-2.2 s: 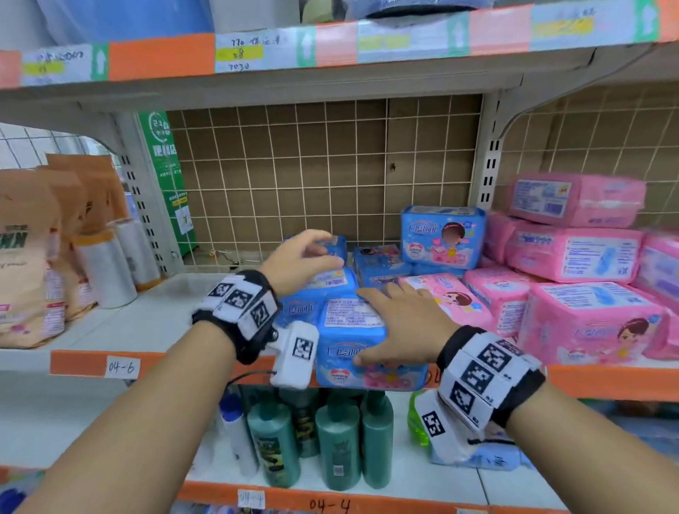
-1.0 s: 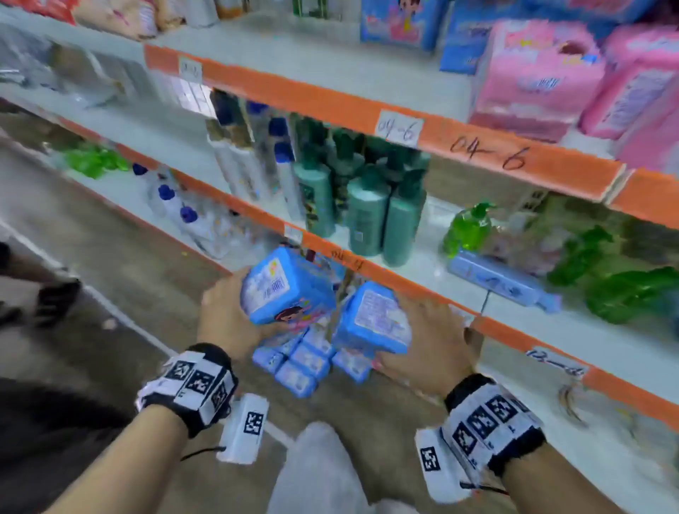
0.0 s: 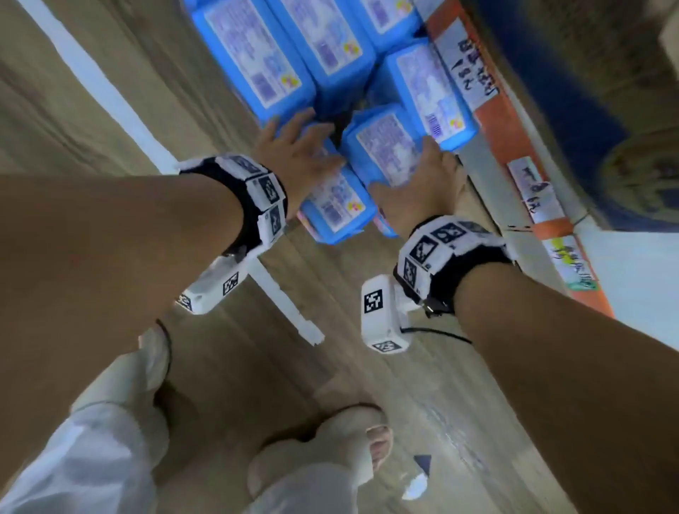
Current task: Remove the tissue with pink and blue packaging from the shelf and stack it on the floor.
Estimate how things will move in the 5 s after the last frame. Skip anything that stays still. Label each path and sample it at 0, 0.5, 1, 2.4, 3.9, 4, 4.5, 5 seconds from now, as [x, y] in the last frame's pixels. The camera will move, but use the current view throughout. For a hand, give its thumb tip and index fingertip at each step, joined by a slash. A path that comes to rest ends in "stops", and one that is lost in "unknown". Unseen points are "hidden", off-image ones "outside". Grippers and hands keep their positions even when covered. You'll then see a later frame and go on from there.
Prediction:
blue tissue pack: [331, 201] [313, 172] [321, 157] hidden hidden hidden hidden hidden
blue tissue pack: [384, 150] [375, 128] [377, 119] hidden hidden hidden hidden hidden
left hand: [309, 179]/[343, 147] [332, 204]/[319, 208] [329, 184]/[319, 197] unknown
right hand: [369, 182]/[421, 139] [360, 166]/[412, 124] [372, 174]/[401, 134] unknown

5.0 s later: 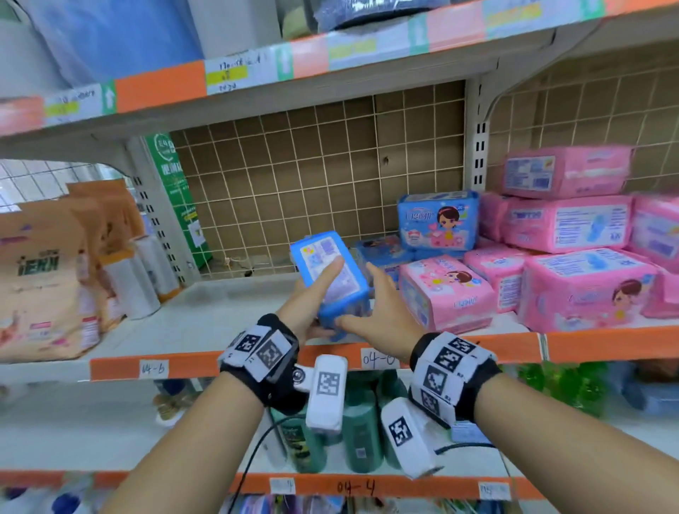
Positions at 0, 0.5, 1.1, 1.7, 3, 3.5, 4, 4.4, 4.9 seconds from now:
blue tissue pack: [331, 281] [329, 302] [304, 295] [299, 291] [256, 295] [256, 295] [256, 295] [256, 295] [259, 304]
blue tissue pack: [382, 255] [382, 255] [371, 265] [369, 261] [362, 282] [350, 289] [349, 290] [342, 292] [340, 293]
left hand: [345, 261]/[350, 271] [316, 308]/[302, 282] [333, 308]/[308, 263] [326, 310]/[302, 262] [354, 297]/[345, 250] [390, 317]/[369, 262] [383, 313]/[371, 261] [322, 299]/[307, 239] [295, 325]/[277, 274]
right hand: [337, 315]/[352, 265] [370, 315]/[367, 309] [358, 248]/[365, 250] [358, 261]/[384, 257] [392, 265]/[398, 245] [428, 223]/[435, 223] [429, 211]/[447, 183] [351, 317]/[347, 274] [334, 315]/[342, 270]

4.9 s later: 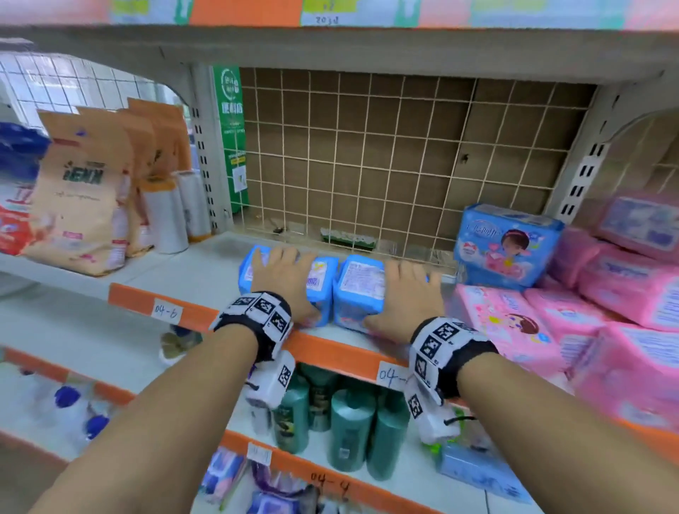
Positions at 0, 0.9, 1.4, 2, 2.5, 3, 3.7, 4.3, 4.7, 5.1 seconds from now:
blue tissue pack: [289, 284] outside outside outside outside outside outside hidden hidden hidden
blue tissue pack: [377, 295] outside outside outside outside outside outside hidden hidden hidden
blue tissue pack: [506, 245] [506, 245] [506, 245] [506, 245] [506, 245] [506, 245] [506, 245] [506, 245] [506, 245] [493, 239]
pink tissue pack: [509, 331] [509, 331] [509, 331] [509, 331] [509, 331] [509, 331] [509, 331] [512, 335] [445, 311] [404, 304]
left hand: [318, 313]/[313, 252] outside outside outside outside outside outside [539, 366]/[524, 322] [481, 328]/[473, 309] [421, 321]/[424, 293]
right hand: [362, 315]/[384, 269] outside outside outside outside outside outside [566, 327]/[564, 317] [547, 272]/[551, 271] [508, 234]/[522, 222]

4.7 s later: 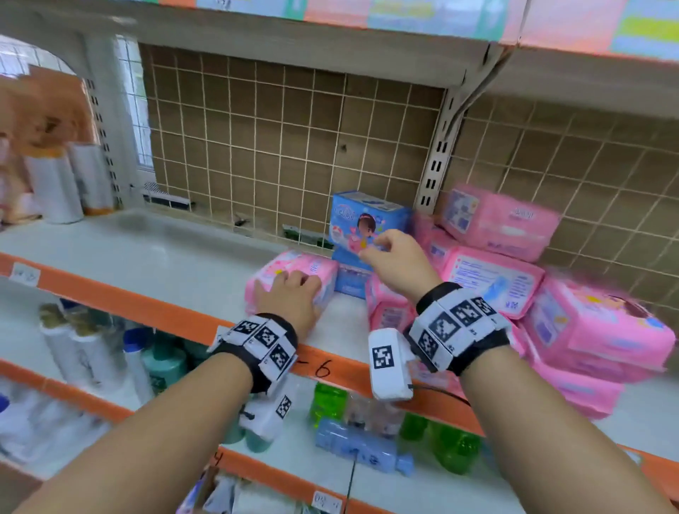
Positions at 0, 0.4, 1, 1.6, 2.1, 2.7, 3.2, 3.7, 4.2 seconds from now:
blue tissue pack: [367, 225] [357, 224] [317, 234] [269, 272] [247, 266] [278, 293] [276, 279] [270, 268] [237, 257]
blue tissue pack: [351, 273] [351, 273] [351, 273] [351, 273] [351, 273] [351, 273] [340, 257] [335, 212] [313, 250]
pink tissue pack: [292, 284] [249, 276] [206, 257] stops
left hand: [314, 299]/[315, 283] [263, 291]/[276, 267] [272, 235]/[265, 243] [260, 291]/[249, 234] [265, 286]/[234, 246] [271, 311]/[279, 247] [272, 293]/[269, 243] [266, 286]/[260, 238] [318, 255]/[315, 236]
right hand: [361, 248]/[367, 248] [359, 218]/[379, 209] [334, 224]/[322, 234] [319, 258]/[333, 250] [262, 229]/[270, 246] [293, 260]/[292, 252] [327, 245]/[349, 242] [352, 208]/[356, 212] [329, 247]/[356, 248]

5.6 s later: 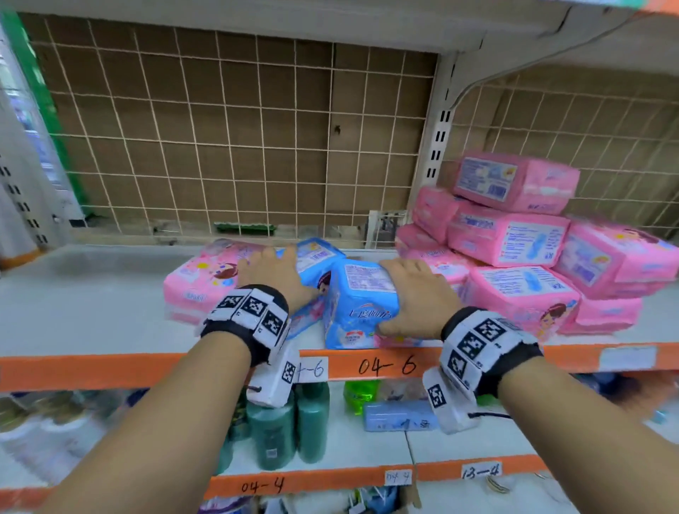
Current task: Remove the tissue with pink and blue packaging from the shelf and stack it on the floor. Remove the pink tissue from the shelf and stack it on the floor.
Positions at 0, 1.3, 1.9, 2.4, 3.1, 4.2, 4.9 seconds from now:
blue tissue pack: [308, 278] outside outside outside outside outside outside
blue tissue pack: [369, 304] outside outside outside outside stops
left hand: [320, 287]/[290, 246] outside outside outside outside outside outside
right hand: [375, 327]/[376, 260] outside outside outside outside outside outside

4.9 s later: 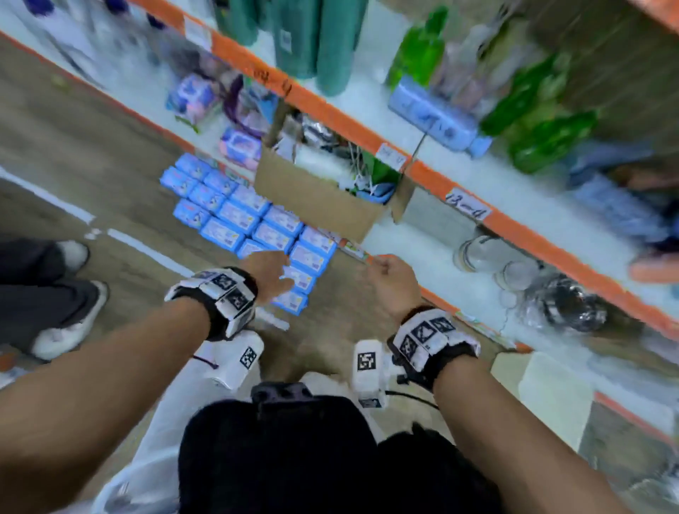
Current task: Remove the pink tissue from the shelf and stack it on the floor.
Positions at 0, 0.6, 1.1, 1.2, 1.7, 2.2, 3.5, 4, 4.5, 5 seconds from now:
left hand: [293, 278]/[288, 263] outside outside outside outside unknown
right hand: [363, 264]/[365, 267] outside outside outside outside outside outside outside outside outside

